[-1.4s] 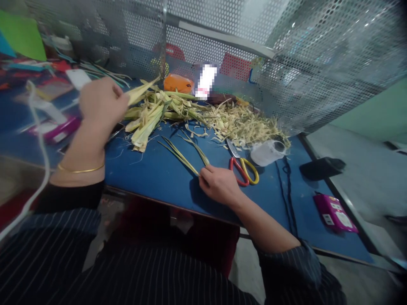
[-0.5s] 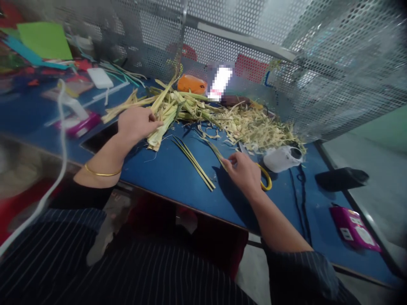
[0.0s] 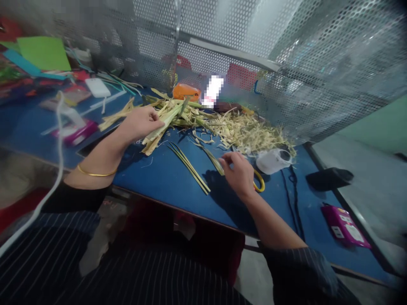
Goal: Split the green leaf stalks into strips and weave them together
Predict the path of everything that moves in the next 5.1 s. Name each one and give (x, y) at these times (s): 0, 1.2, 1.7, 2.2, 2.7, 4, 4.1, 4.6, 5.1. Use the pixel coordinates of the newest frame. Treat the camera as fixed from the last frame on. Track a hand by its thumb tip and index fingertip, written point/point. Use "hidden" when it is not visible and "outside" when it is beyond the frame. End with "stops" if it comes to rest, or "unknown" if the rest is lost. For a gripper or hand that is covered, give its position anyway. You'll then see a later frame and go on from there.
green corn husk leaf, trimmed to a strip: (168, 118) (215, 129) (212, 126) (214, 125) (212, 125) (211, 120) (210, 120) (224, 111) (265, 115)
pale green husk half: hidden hidden hidden hidden hidden hidden hidden (207, 112) (197, 115)
left hand: (165, 126)/(159, 126) (217, 148)/(215, 146) (209, 141)/(207, 141) (209, 140)/(206, 139) (210, 141)/(206, 139) (220, 148)/(216, 146) (220, 147)/(216, 146) (203, 134)/(206, 135) unknown
right hand: (221, 159)/(222, 160) (219, 144)/(220, 147) (214, 145)/(215, 148) (214, 146)/(216, 149) (215, 144)/(217, 149) (216, 149)/(213, 150) (216, 148)/(214, 149) (236, 142)/(233, 142) (260, 139)/(257, 138)

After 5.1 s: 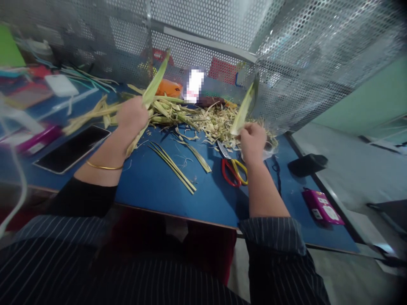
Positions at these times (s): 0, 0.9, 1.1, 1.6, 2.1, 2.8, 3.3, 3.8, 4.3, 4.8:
green corn husk leaf, trimmed to a strip: (245, 107) (196, 110) (195, 109) (204, 104) (202, 112) (210, 106) (215, 109) (194, 125) (197, 114) (211, 131)
pale green husk half: (175, 111) (158, 117) stops
right hand: (242, 132)/(240, 131) (199, 141)/(201, 143) (196, 142)/(200, 146) (195, 142)/(200, 148) (195, 145)/(198, 151) (197, 147)/(199, 151) (199, 143)/(204, 149) (192, 151)/(194, 156) (214, 139)/(217, 146) (204, 137)/(208, 142)

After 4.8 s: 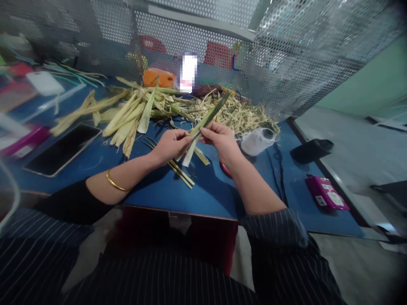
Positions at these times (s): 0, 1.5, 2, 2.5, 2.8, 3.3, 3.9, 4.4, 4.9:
green corn husk leaf, trimmed to a strip: (206, 121) (235, 116) (204, 131) (203, 134) (204, 134) (157, 88) (175, 114) hidden hidden
narrow green husk offcut: (183, 150) (130, 69) hidden hidden hidden hidden hidden hidden hidden
bunch of thin green leaf strips: (174, 166) (174, 166) (174, 166) (174, 166) (174, 166) (168, 161) (190, 127) (187, 125) (175, 116)
left hand: (196, 138)/(192, 143) (135, 82)/(133, 87) (203, 140)/(201, 147) (198, 142)/(196, 154) (197, 139)/(193, 149) (167, 103)/(170, 106) (181, 122)/(181, 122) (195, 137)/(191, 137) (186, 124)/(186, 125)
right hand: (199, 129)/(203, 134) (234, 110)/(237, 116) (201, 130)/(208, 136) (212, 122)/(212, 125) (216, 116)/(214, 125) (176, 172)/(183, 169) (196, 138)/(201, 144) (189, 140)/(195, 147) (186, 158)/(191, 137)

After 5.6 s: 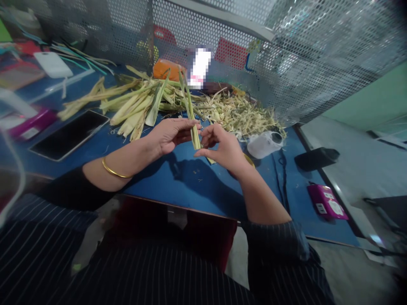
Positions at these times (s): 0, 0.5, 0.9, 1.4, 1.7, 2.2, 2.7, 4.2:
bunch of thin green leaf strips: (190, 113) (213, 121) (218, 136) (209, 129) (215, 130) (213, 133) (205, 130) (191, 130)
left hand: (198, 123)/(198, 124) (210, 143)/(206, 143) (207, 148)/(207, 149) (187, 135)/(191, 132) (217, 124)/(212, 137) (215, 134)/(210, 140) (214, 135)/(212, 140) (208, 129)/(206, 136)
right hand: (193, 155)/(203, 139) (205, 133)/(204, 132) (231, 118)/(234, 126) (225, 123)/(227, 125) (219, 125)/(220, 127) (219, 128)/(219, 130) (219, 129)/(220, 133) (265, 137)/(291, 134)

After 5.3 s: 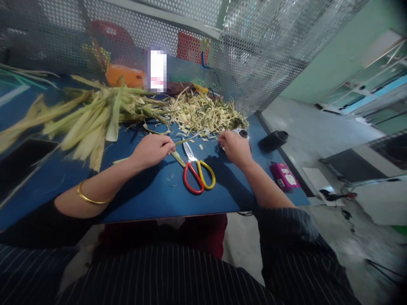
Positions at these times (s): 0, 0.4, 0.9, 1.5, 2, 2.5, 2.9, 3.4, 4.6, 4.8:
bunch of thin green leaf strips: (149, 152) (159, 159) (156, 179) (152, 171) (151, 169) (147, 162) (143, 154) (141, 152) (138, 153) (136, 153)
white thread spool: (237, 137) (221, 143) (221, 143) (215, 140) (233, 145) (235, 146) stops
red and yellow scissors: (196, 169) (196, 169) (196, 169) (196, 169) (196, 169) (196, 169) (196, 169) (197, 172) (214, 165) (218, 168)
piece of white thread: hidden hidden hidden hidden hidden hidden hidden (194, 145) (183, 142) (178, 142)
left hand: (172, 145)/(173, 152) (180, 155)/(179, 161) (184, 156)/(184, 163) (180, 148)/(179, 152) (179, 148)/(178, 151) (172, 143)/(173, 145) (166, 136)/(167, 140) (165, 134)/(166, 137) stops
right hand: (220, 140)/(219, 141) (205, 165)/(203, 168) (174, 180)/(174, 177) (208, 145)/(218, 128) (234, 152)/(232, 131) (230, 149)/(233, 132) (231, 149)/(239, 130) (208, 180)/(204, 166) (210, 144)/(205, 158) (209, 155)/(209, 161)

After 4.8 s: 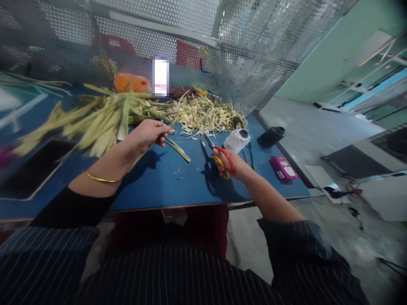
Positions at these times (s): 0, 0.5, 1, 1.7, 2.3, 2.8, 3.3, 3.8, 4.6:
bunch of thin green leaf strips: (146, 149) (148, 154) (168, 147) (163, 153) (159, 156) (157, 156) (157, 153) (164, 158) (158, 151)
red and yellow scissors: (220, 158) (210, 161) stops
piece of white thread: (183, 138) (186, 137) (185, 141) (187, 131) (185, 135) (190, 133) (190, 129) (190, 132) (188, 142)
left hand: (171, 130)/(172, 134) (175, 132)/(174, 136) (186, 142)/(184, 148) (181, 135)/(182, 140) (177, 133)/(178, 134) (177, 134)/(178, 136) (177, 128)/(176, 131) (182, 134)/(182, 137) (183, 151)/(183, 156)
right hand: (212, 149)/(212, 156) (196, 144)/(196, 144) (186, 137)/(186, 138) (193, 130)/(190, 122) (190, 133)/(190, 139) (204, 122)/(203, 128) (201, 125)/(200, 131) (197, 129)/(197, 135) (195, 135)/(196, 141)

